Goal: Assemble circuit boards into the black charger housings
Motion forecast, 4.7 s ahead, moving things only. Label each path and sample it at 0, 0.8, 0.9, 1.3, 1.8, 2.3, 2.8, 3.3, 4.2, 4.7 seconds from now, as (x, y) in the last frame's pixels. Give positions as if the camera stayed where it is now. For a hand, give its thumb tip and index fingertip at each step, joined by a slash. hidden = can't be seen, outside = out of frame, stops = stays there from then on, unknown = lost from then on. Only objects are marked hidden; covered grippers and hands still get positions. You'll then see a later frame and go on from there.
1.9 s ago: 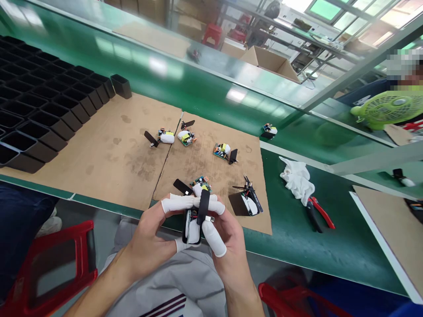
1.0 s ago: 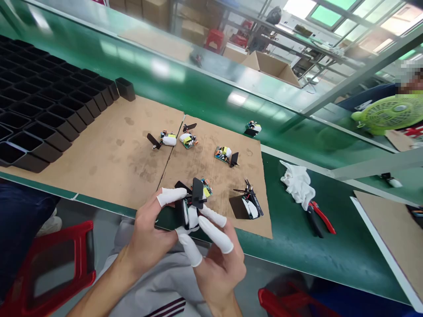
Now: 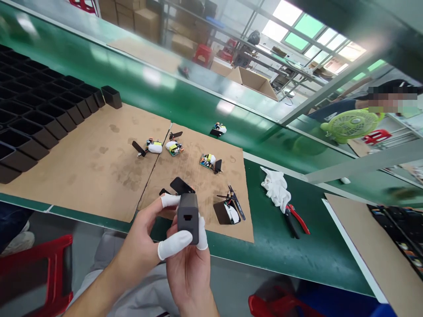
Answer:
black charger housing with fitted board and plug cap: (188, 217) (175, 217) (173, 217) (165, 217) (154, 210) (156, 208) (155, 213) (153, 214) (148, 203) (122, 185)
black tweezers: (237, 203) (240, 202) (248, 205) (223, 234) (196, 228) (189, 224) (182, 228) (181, 230) (216, 243) (266, 208)
right hand: (200, 218)/(185, 209) (240, 204)/(240, 201) (245, 203)/(243, 203) (222, 239)/(214, 221) (196, 228)/(188, 223) (193, 220)/(187, 232) (182, 225)/(177, 239) (175, 225)/(170, 239) (201, 242)/(191, 220) (256, 205)/(256, 201)

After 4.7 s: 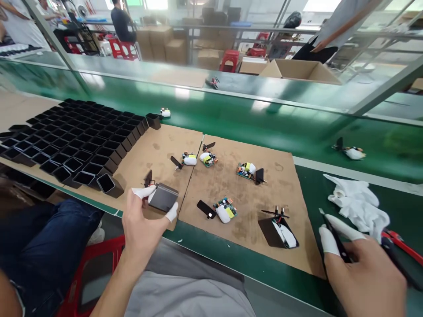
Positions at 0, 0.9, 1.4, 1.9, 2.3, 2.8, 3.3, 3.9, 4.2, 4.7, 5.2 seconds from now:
black tweezers: (336, 238) (328, 231) stops
left hand: (171, 202)/(158, 190) (166, 202)/(158, 201) (172, 208)/(167, 186) (167, 205)/(162, 199) (165, 203)/(161, 198) (163, 212)/(162, 198) (168, 213)/(164, 201) (168, 212)/(164, 203) (168, 209)/(164, 203) (138, 205)/(140, 186) (139, 203)/(143, 188)
right hand: (320, 232)/(320, 226) (168, 211)/(163, 207) (169, 189)/(167, 169) (169, 202)/(164, 194) (168, 200)/(169, 213) (180, 205)/(171, 214) (177, 204)/(167, 210) (172, 202)/(166, 211) (173, 205)/(171, 217) (173, 206)/(161, 203) (168, 208)/(158, 209)

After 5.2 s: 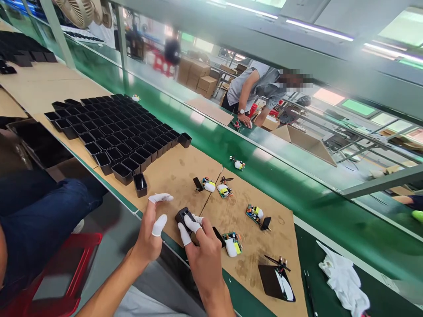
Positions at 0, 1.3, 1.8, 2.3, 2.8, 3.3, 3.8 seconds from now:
black charger housing with fitted board and plug cap: (184, 218) hidden (230, 198) (232, 198) (221, 199) (245, 205) (269, 178)
left hand: (163, 212)/(168, 199) (176, 211)/(177, 199) (224, 201)/(222, 187) (227, 202)/(221, 188) (225, 208)/(211, 181) (247, 206)/(250, 188) (262, 218)/(255, 191)

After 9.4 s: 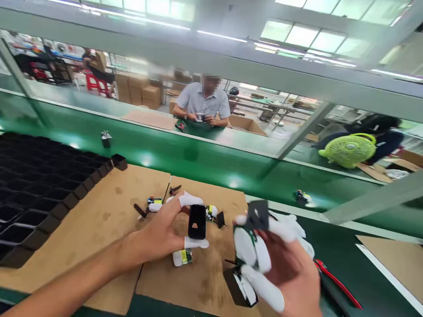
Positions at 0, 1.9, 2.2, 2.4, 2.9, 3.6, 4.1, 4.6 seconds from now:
circuit board with white pad and black plug cap: hidden hidden (210, 259) (207, 257) (205, 253) (202, 247) (202, 246) (200, 245)
black charger housing: (197, 221) (197, 242) (195, 242) (194, 242) (192, 242) stops
left hand: (207, 246)/(201, 208) (201, 266)/(199, 229) (200, 263)/(198, 231) (200, 262)/(198, 230) (197, 263)/(199, 228) (197, 260)/(200, 227) (197, 261)/(198, 227) (198, 260)/(199, 232)

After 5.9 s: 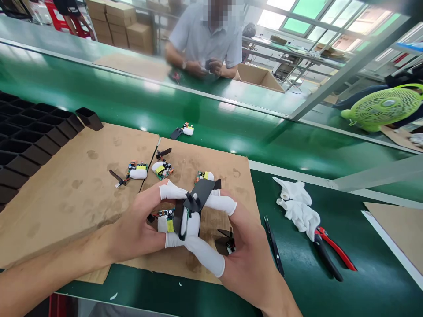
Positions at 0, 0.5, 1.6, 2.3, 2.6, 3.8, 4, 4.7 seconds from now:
circuit board with white pad and black plug cap: (191, 224) (188, 222) (182, 209) (181, 211) (202, 198) hidden hidden hidden
black charger housing: (182, 221) (180, 218) (180, 209) (180, 209) (186, 205) (216, 196) (214, 195) (209, 198)
left hand: (191, 240)/(192, 202) (194, 243)/(192, 202) (189, 226)/(178, 195) (190, 225)/(178, 194) (187, 211)/(187, 184) (224, 213)/(209, 183) (224, 210)/(207, 180) (227, 215)/(205, 180)
right hand: (176, 244)/(185, 197) (175, 237)/(182, 214) (189, 222)/(183, 208) (191, 231)/(179, 212) (197, 216)/(202, 197) (202, 234)/(218, 189) (203, 228)/(219, 191) (199, 225)/(218, 192)

